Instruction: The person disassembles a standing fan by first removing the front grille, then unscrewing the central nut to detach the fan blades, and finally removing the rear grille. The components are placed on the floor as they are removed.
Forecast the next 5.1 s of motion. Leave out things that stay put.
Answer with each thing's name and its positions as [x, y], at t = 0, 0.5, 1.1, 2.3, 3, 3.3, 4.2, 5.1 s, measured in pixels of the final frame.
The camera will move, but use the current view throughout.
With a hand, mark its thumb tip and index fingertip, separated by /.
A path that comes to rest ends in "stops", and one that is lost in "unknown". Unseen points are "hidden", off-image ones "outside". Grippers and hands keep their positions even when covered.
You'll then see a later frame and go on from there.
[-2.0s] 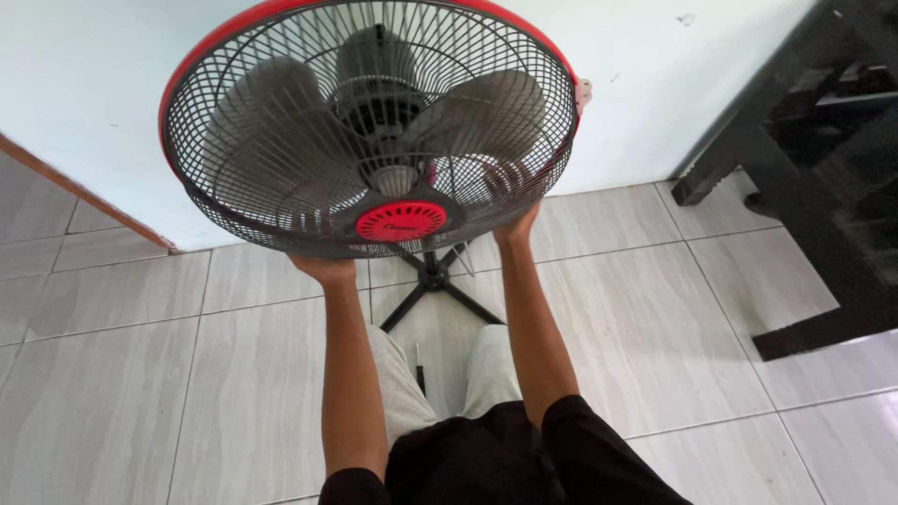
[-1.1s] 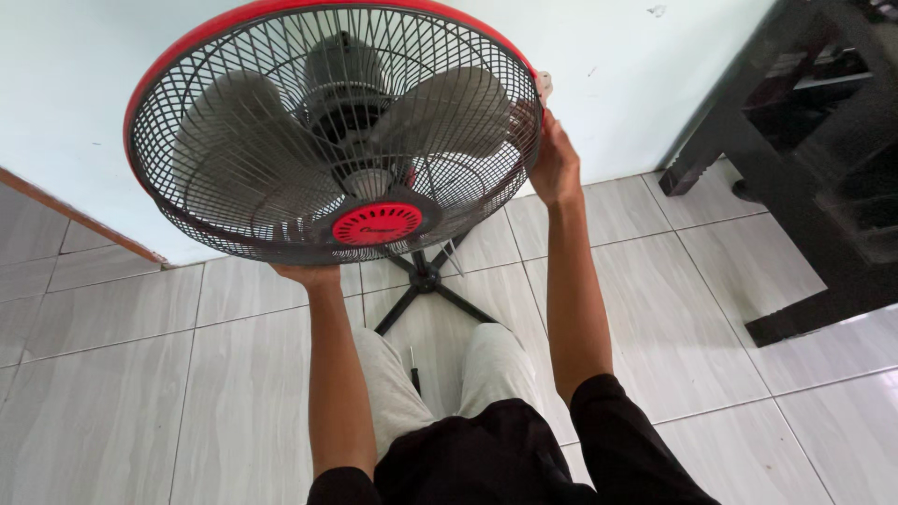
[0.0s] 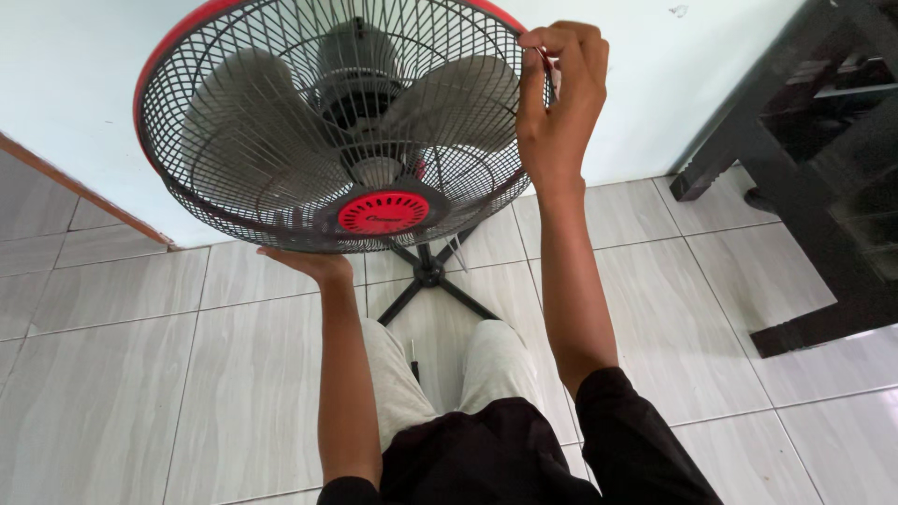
black wire front grille with red center badge: [382, 210] [379, 212] [385, 216] [369, 209] [365, 221] [362, 226] [394, 234] [383, 266]
left hand: [258, 257]/[268, 209] [270, 255]/[269, 211] [263, 253]/[271, 209] [262, 240]/[274, 208] [257, 242]/[269, 211] [264, 243]/[281, 210] [291, 254]/[309, 220] [251, 289]/[278, 264]
right hand: [537, 55]/[527, 44] [546, 60]/[527, 39] [530, 54]/[504, 20] [312, 13]/outside [141, 129]/[120, 97] [136, 155]/[133, 137] [342, 34]/[364, 43] [454, 70]/[452, 78]

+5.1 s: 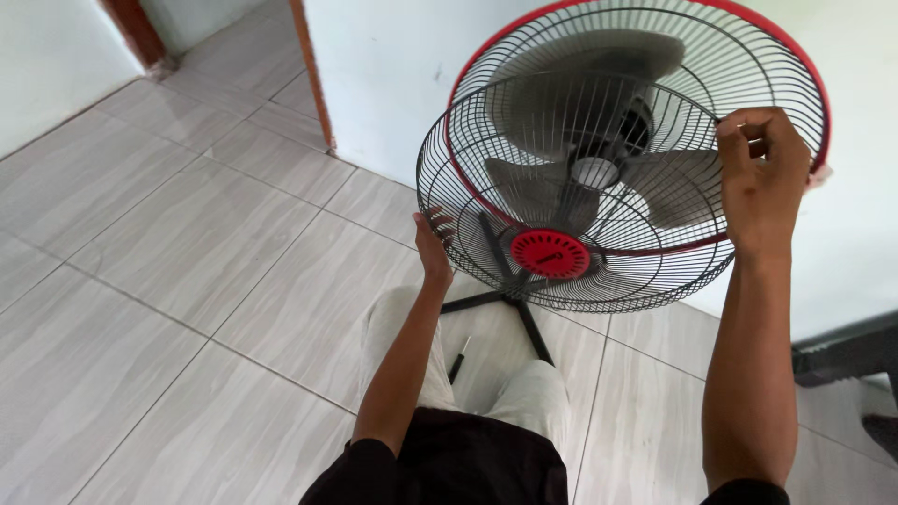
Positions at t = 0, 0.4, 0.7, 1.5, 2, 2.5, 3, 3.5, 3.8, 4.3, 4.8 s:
black wire front grille with red center badge: [550, 250] [478, 226] [385, 228] [232, 249] [264, 302] [283, 311] [283, 314] [261, 327] stops
left hand: [414, 214]/[440, 208] [327, 219]/[356, 203] [214, 249]/[242, 229] [83, 280]/[38, 292] [133, 320]/[95, 336] [163, 319]/[133, 332] [171, 322]/[146, 330] [222, 312]/[216, 313] [310, 240]/[309, 228] [508, 200]/[519, 186] [543, 184]/[536, 166]
right hand: [729, 129]/[721, 135] [597, 105]/[607, 76] [433, 121]/[446, 59] [235, 153]/[245, 140] [261, 228]/[273, 228] [270, 258]/[300, 242] [272, 257]/[300, 236] [322, 254]/[334, 248] [423, 272]/[425, 257] [567, 226]/[582, 214] [571, 179]/[602, 189]

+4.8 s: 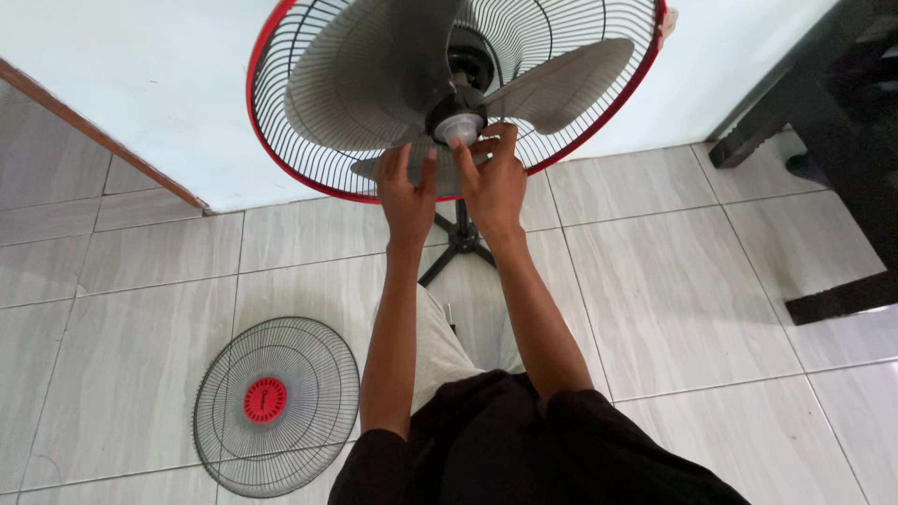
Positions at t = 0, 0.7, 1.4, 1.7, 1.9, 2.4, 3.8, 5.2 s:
left hand: [431, 154]/[415, 140] [427, 138]/[433, 136] [425, 134]/[433, 139] [423, 133]/[432, 151] [422, 135]/[431, 147] [422, 136]/[430, 150] [420, 130]/[427, 143] [416, 131]/[425, 144]
right hand: [454, 140]/[486, 134] [448, 125]/[478, 127] [456, 119]/[476, 127] [451, 118]/[476, 127] [439, 133]/[474, 124] [439, 126]/[471, 123] [436, 126]/[474, 120] [439, 130]/[466, 132]

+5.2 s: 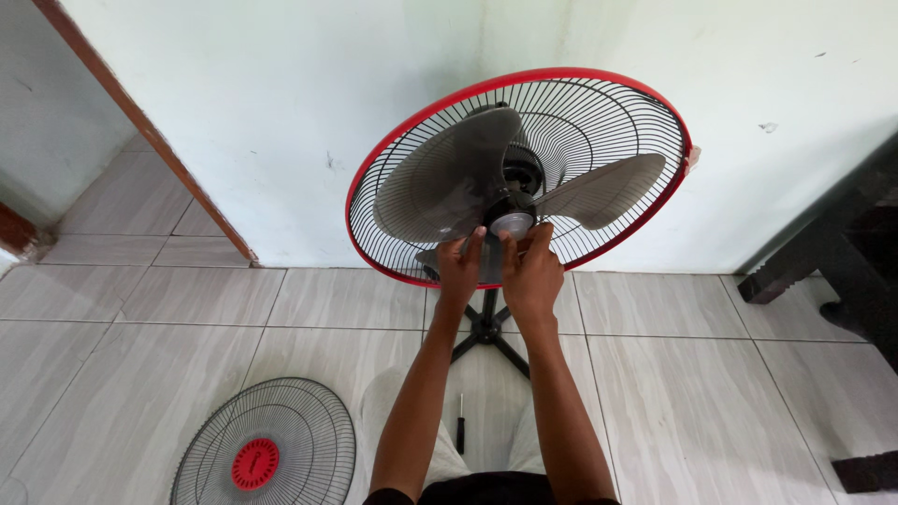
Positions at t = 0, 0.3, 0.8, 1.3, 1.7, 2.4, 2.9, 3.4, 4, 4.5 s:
right hand: [503, 233]/[526, 238] [498, 233]/[528, 233] [503, 231]/[525, 242] [499, 237]/[526, 242] [512, 228]/[508, 257] [510, 230]/[516, 254] [503, 236]/[519, 256] [500, 236]/[518, 256] [509, 230]/[514, 261] [510, 233]/[521, 249]

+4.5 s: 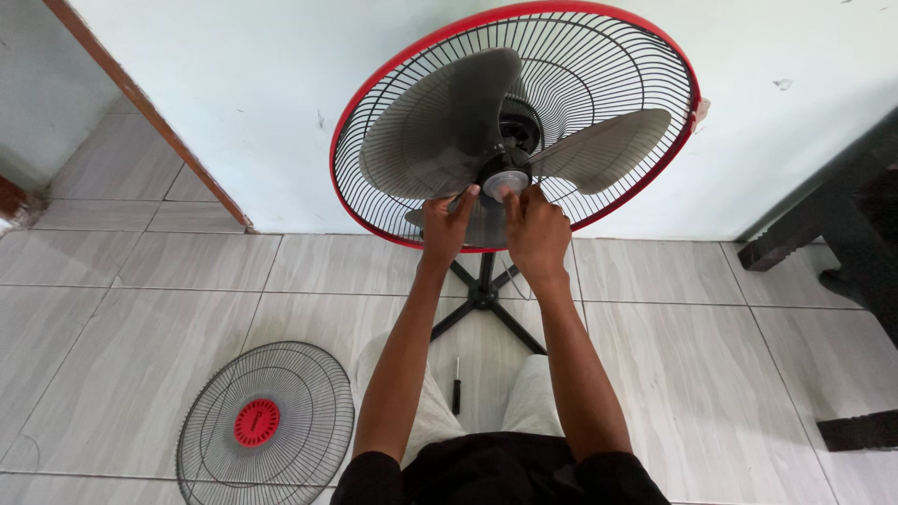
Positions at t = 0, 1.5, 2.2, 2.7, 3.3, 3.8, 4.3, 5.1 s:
right hand: [506, 192]/[518, 208] [501, 198]/[526, 200] [495, 194]/[522, 202] [508, 186]/[512, 221] [521, 182]/[504, 219] [501, 194]/[521, 208] [507, 192]/[521, 218] [499, 195]/[532, 196]

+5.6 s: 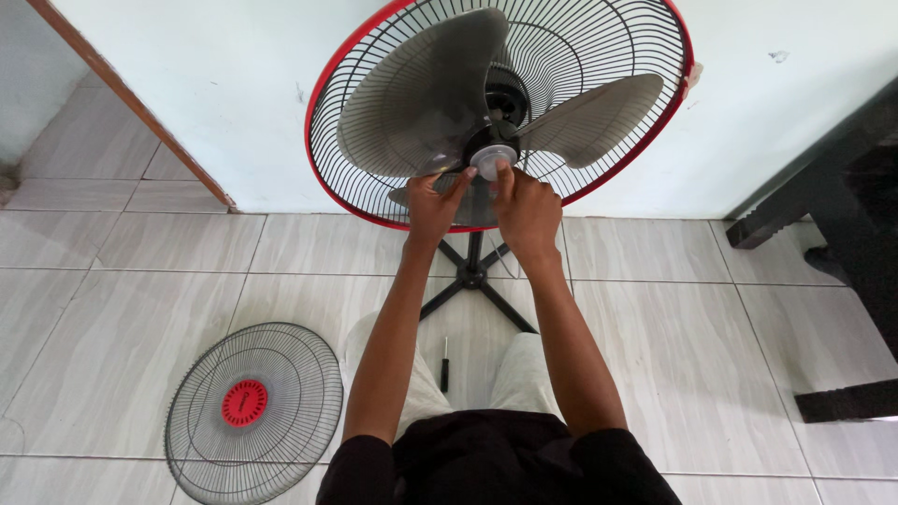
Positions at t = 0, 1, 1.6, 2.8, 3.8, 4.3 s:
right hand: [499, 163]/[501, 190] [481, 173]/[516, 178] [506, 159]/[493, 201] [477, 173]/[516, 169] [492, 164]/[502, 193] [477, 173]/[518, 166]

